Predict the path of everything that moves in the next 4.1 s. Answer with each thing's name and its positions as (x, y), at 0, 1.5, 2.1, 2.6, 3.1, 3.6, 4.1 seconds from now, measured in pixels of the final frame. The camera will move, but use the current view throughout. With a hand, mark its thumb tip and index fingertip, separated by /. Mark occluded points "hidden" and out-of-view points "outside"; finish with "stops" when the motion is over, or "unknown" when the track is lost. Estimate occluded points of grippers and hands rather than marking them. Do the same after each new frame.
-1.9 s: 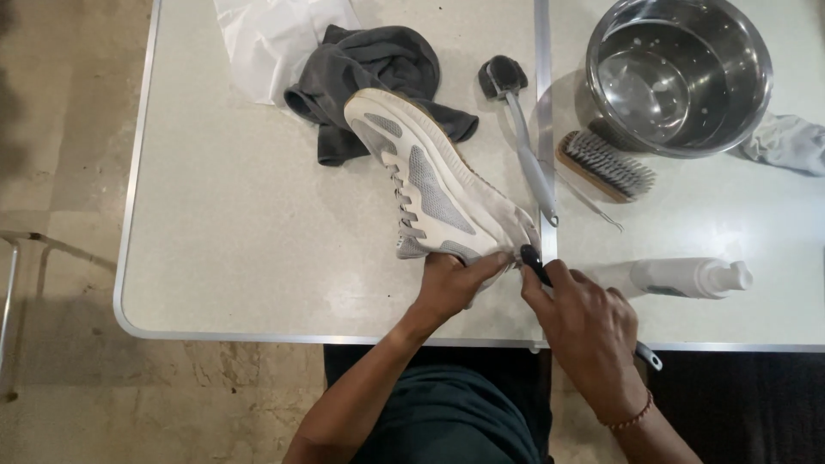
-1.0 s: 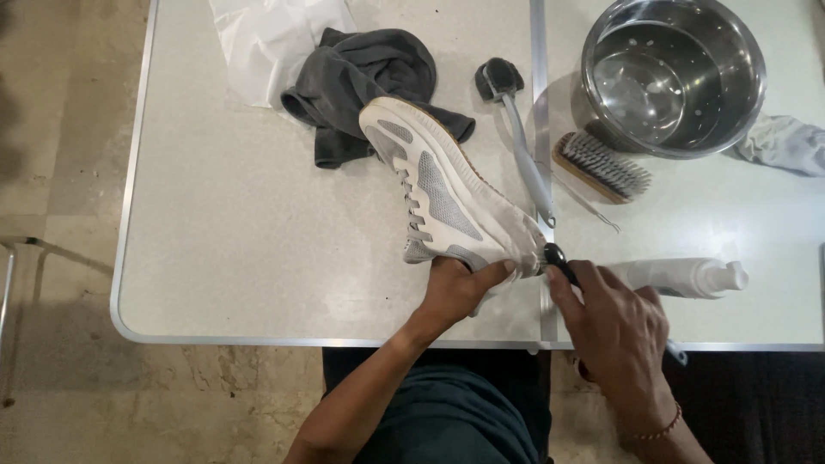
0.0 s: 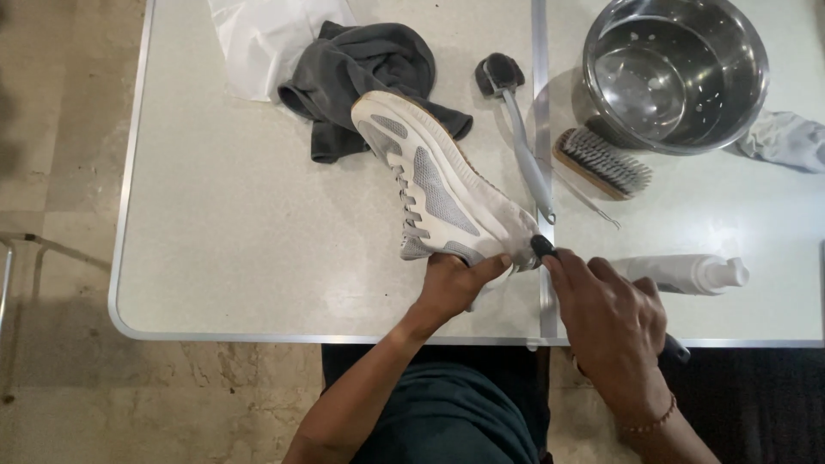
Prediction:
white and gray sneaker: (445, 189) (424, 197) (427, 194) (448, 201) (448, 202) (456, 204) (460, 202)
slim black-handled brush: (608, 300) (569, 224) (568, 230) (588, 197) (577, 202) (571, 206) (589, 189)
left hand: (507, 258)/(494, 255) (452, 256)/(451, 234) (450, 252)/(435, 265) (459, 264)/(457, 252) (445, 227)/(443, 199) (458, 231)/(455, 199) (461, 231)/(456, 198)
right hand: (548, 263)/(557, 258) (511, 221)/(533, 245) (506, 228)/(534, 246) (515, 211)/(538, 225) (515, 203)/(541, 226) (510, 203)/(534, 222) (517, 194)/(540, 213)

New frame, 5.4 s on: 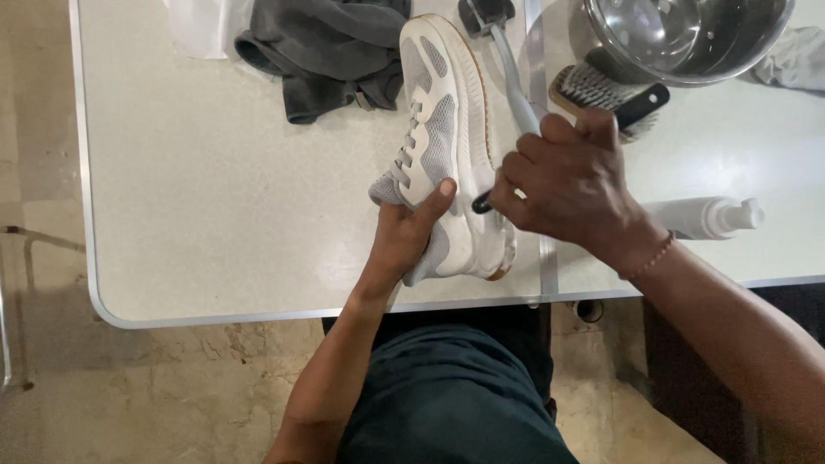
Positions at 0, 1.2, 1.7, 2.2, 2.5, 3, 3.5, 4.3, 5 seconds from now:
white and gray sneaker: (446, 153) (441, 154) (416, 146) (398, 135) (388, 136) (389, 142) (386, 144) (373, 151) (377, 155)
slim black-handled brush: (571, 150) (591, 260) (629, 239) (571, 241) (554, 247) (546, 235) (539, 238) (538, 226) (576, 211)
left hand: (450, 183)/(440, 148) (448, 183)/(426, 143) (472, 204)/(445, 181) (485, 198)/(471, 220) (473, 187)/(456, 204) (475, 193)/(458, 212) (478, 190)/(462, 210) (467, 176)/(458, 189) (470, 188)/(455, 202)
right hand: (501, 172)/(524, 191) (535, 245)/(547, 268) (586, 209)/(589, 245) (546, 207)/(547, 229) (527, 213)/(531, 233) (519, 200)/(518, 218) (511, 202)/(511, 212) (497, 192)/(505, 197) (537, 177)/(546, 177)

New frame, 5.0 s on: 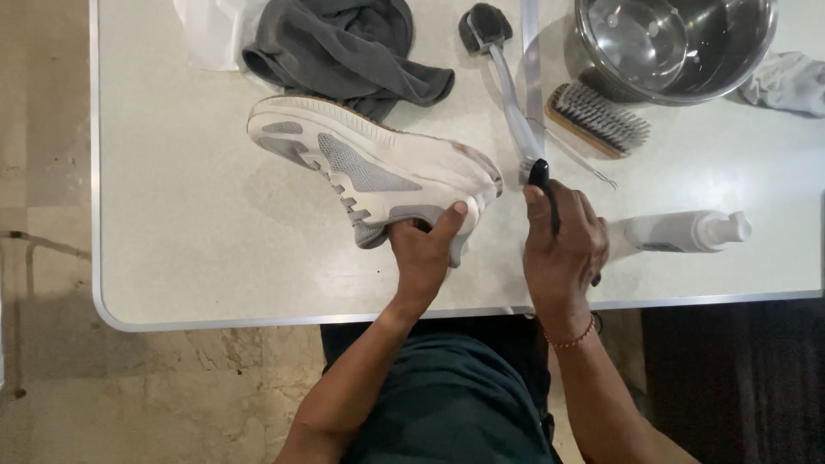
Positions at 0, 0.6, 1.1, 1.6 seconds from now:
slim black-handled brush: (563, 223) (533, 246) (536, 236) (537, 255)
left hand: (463, 200)/(449, 213) (456, 197)/(433, 195) (461, 211)/(435, 197) (459, 206)/(434, 230)
right hand: (526, 190)/(535, 190) (490, 211)/(504, 210) (499, 203)/(511, 202) (496, 218)/(508, 222)

